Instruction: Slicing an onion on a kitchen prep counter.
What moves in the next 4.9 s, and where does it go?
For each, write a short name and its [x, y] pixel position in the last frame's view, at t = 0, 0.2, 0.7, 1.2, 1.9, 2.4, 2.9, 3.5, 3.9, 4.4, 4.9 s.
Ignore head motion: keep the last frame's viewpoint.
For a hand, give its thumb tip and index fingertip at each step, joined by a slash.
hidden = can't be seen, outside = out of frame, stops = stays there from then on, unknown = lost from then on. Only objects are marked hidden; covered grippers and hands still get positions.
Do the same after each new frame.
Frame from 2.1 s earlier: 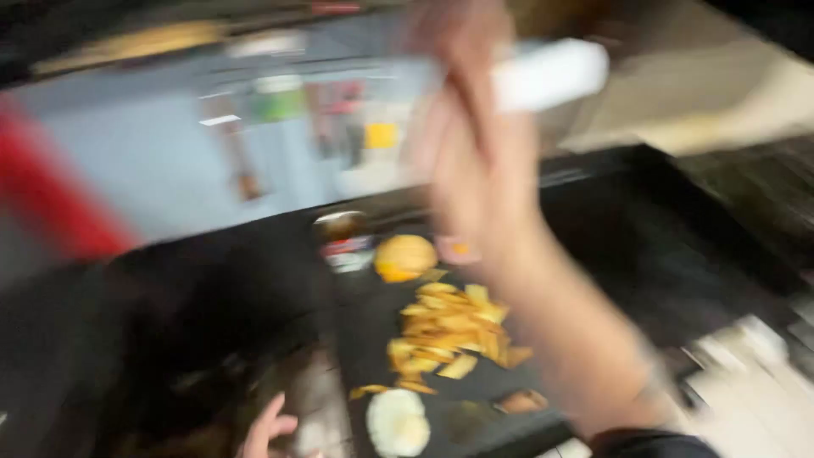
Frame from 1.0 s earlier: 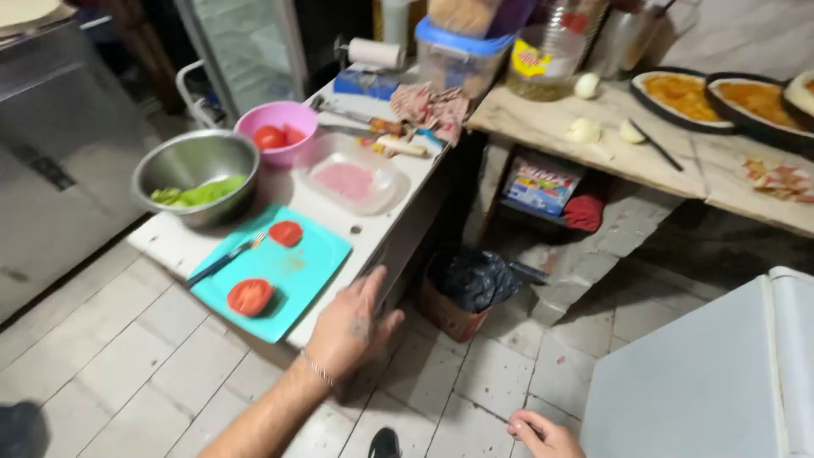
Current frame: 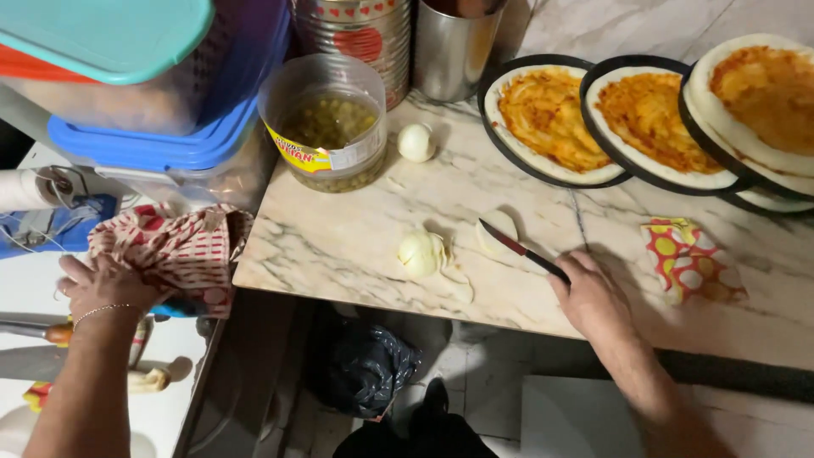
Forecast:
small black-handled knife: [524, 252] [538, 255] [437, 275] [425, 269] [415, 268] [431, 274] [430, 267] [429, 277] [434, 269] [433, 263] [433, 260]
partly sliced onion half: [421, 252] [421, 252] [420, 251] [406, 251] [402, 245] [403, 249] [416, 247] [404, 248] [417, 238] [424, 234] [428, 229]
left hand: [146, 273]/[119, 256] [270, 272]/[252, 244] [419, 269]/[414, 247] [418, 270]/[414, 242] [417, 271]/[412, 242] [417, 270]/[412, 242] [420, 267]/[417, 236] [401, 290]/[394, 253] [421, 281]/[407, 241] [416, 276]/[411, 241] [417, 267]/[412, 243]
right hand: [551, 282]/[566, 263] [554, 285]/[564, 271] [460, 313]/[457, 279] [456, 312]/[452, 271] [454, 315]/[451, 282] [465, 332]/[466, 293] [463, 314]/[463, 283] [462, 325]/[460, 288] [468, 320]/[464, 286] [463, 319]/[459, 284] [459, 321]/[456, 283]

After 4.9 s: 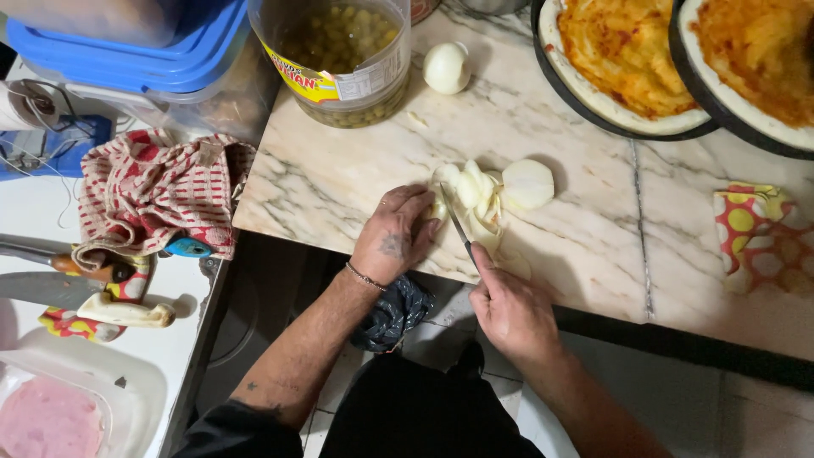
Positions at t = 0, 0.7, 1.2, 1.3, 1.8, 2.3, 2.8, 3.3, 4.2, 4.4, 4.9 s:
small black-handled knife: [463, 237] [454, 228] [460, 234] [454, 231] [458, 250] [444, 223] [460, 254] [446, 227] [465, 250] [458, 246] [442, 241]
left hand: [435, 223]/[431, 195] [436, 225]/[430, 196] [435, 227]/[430, 198] [435, 226]/[429, 196] [436, 227]/[428, 198] [437, 226]/[427, 197] [434, 228]/[425, 199] [437, 230]/[425, 199] [430, 231]/[421, 203] [423, 236]/[406, 211] [422, 231]/[416, 209]
right hand: [477, 285]/[477, 244] [468, 276]/[470, 234] [471, 279]/[470, 245] [467, 275]/[466, 239] [472, 296]/[469, 253] [465, 274]/[463, 234] [471, 293]/[467, 254] [466, 276]/[462, 240] [476, 292]/[472, 259] [477, 287]/[473, 257] [460, 283]/[454, 249]

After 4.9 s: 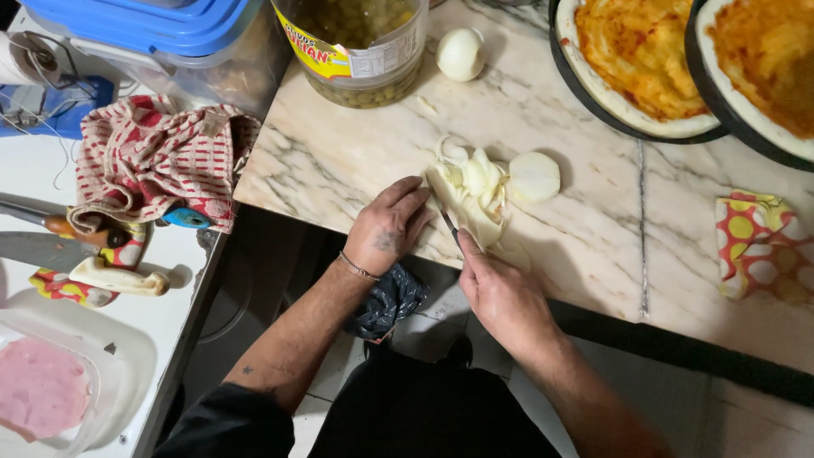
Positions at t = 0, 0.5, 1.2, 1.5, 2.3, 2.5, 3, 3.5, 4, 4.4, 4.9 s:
small black-handled knife: [450, 225] [452, 243] [444, 221] [435, 220] [437, 232] [445, 239] [450, 249] [446, 234] [435, 231] [443, 236] [611, 231]
left hand: [430, 214]/[426, 192] [431, 216]/[427, 197] [431, 214]/[424, 198] [436, 226]/[433, 202] [435, 222]/[431, 203] [437, 226]/[434, 205] [440, 216]/[438, 197] [437, 216]/[434, 200] [437, 217]/[432, 202] [427, 197]/[421, 186] [397, 182]/[399, 173]
right hand: [465, 268]/[462, 234] [475, 287]/[470, 248] [467, 268]/[463, 229] [459, 265]/[455, 228] [463, 274]/[461, 236] [466, 277]/[464, 238] [477, 284]/[474, 245] [475, 276]/[471, 238] [462, 271]/[459, 235] [473, 271]/[472, 239] [616, 260]/[626, 235]

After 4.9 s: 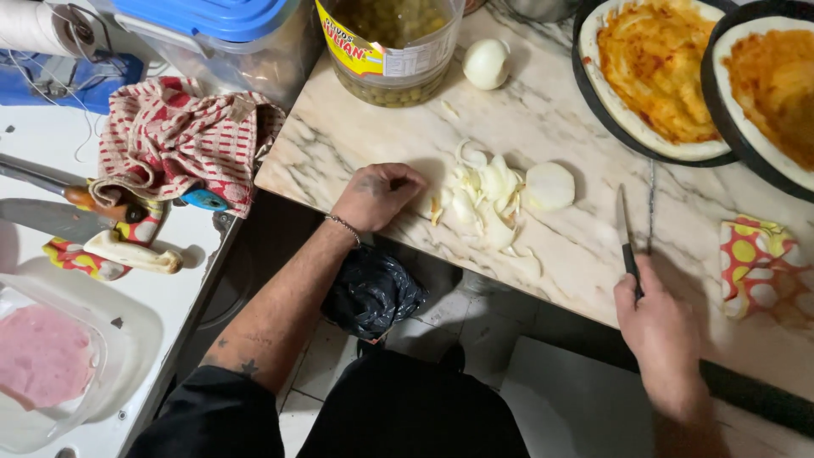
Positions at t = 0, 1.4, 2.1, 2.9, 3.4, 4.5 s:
partly sliced onion half: [483, 195] [470, 189] [494, 169] [488, 189] stops
bunch of onion scraps: [436, 209] [427, 189] [428, 236] [429, 286] hidden hidden
left hand: [415, 183]/[417, 175] [426, 161]/[440, 173] [431, 179]/[433, 170] [417, 260]/[433, 271] [470, 245]/[476, 261] [495, 248]/[491, 226]
right hand: [622, 273]/[633, 250] [453, 182]/[453, 160] [450, 216]/[453, 207] [456, 265]/[441, 250] [529, 224]/[516, 212] [510, 232]/[518, 205]

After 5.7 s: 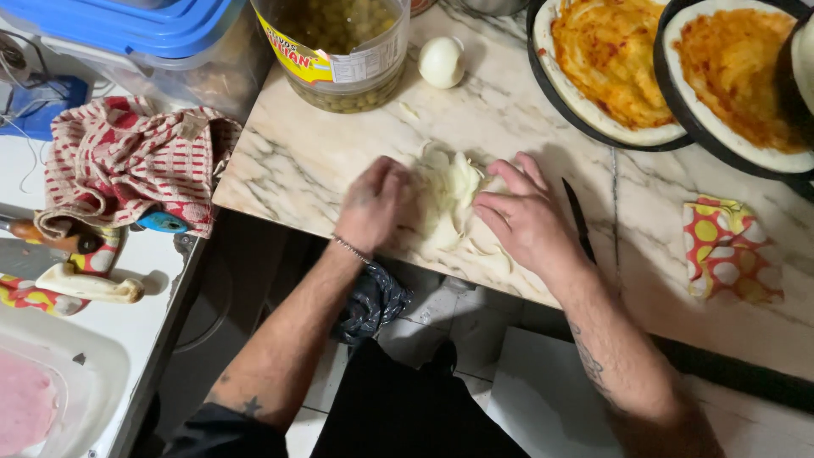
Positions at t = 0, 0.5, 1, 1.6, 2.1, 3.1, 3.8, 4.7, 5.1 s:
partly sliced onion half: [445, 195] [442, 200] [459, 199] [516, 205] [492, 214] [501, 220] [495, 221] [491, 198] [491, 198]
peeled onion half: hidden [516, 198] [541, 247] [602, 222] [640, 216] hidden hidden hidden [560, 212]
left hand: [402, 179]/[411, 185] [315, 185]/[305, 168] [479, 247]/[430, 148] [548, 224]/[539, 142] [530, 174]/[524, 170] [511, 191]/[511, 181] [504, 192]/[506, 171] [505, 194]/[508, 183] [387, 196]/[383, 191]
right hand: [482, 213]/[485, 201] [500, 224]/[530, 174] [532, 251]/[556, 226] [587, 222]/[623, 201] [615, 228]/[665, 197] [522, 193]/[531, 179] [516, 199]/[520, 187] [521, 198]/[525, 193] [437, 199]/[440, 191]

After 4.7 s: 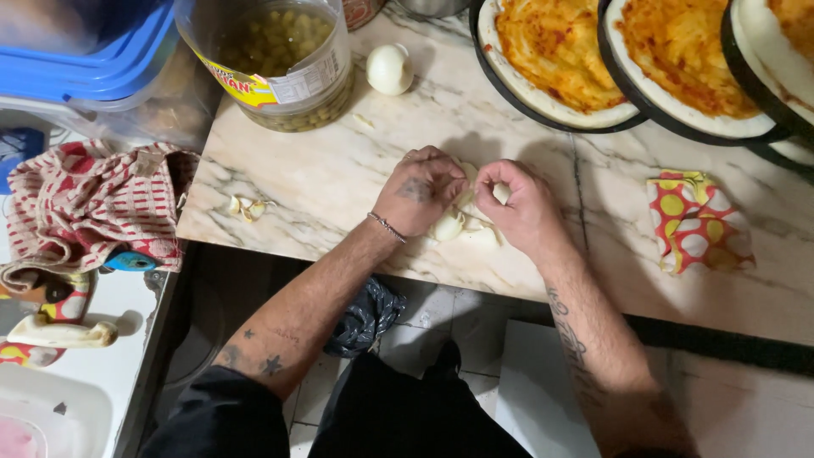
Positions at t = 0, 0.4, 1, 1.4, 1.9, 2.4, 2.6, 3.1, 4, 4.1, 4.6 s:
small black-handled knife: [563, 245] [563, 245] [563, 245] [563, 245] [563, 245] [568, 234] [569, 231] [426, 267] [442, 244] [442, 248] [421, 215]
peeled onion half: hidden [518, 200] [518, 200] [518, 200] [518, 200] [552, 207] [497, 201] [367, 185] [413, 222] stops
bunch of onion scraps: [249, 207] [249, 207] [245, 214] [242, 219] [239, 207] [262, 223] stops
left hand: [461, 190]/[464, 178] [345, 204]/[342, 199] [262, 212]/[254, 207] [269, 229]/[225, 194] [238, 223]/[217, 185] [542, 222]/[573, 158] [542, 206]/[574, 155] [390, 195]/[350, 164] [416, 248]/[418, 204] [414, 245]/[417, 207] [408, 246]/[419, 208]
right hand: [479, 192]/[482, 186] [392, 201]/[395, 194] [284, 205]/[284, 197] [359, 142]/[358, 115] [289, 224]/[278, 198] [570, 259]/[596, 247] [577, 257]/[592, 250] [444, 304]/[448, 281] [460, 290]/[462, 256] [460, 291]/[460, 257] [446, 266]/[442, 232]

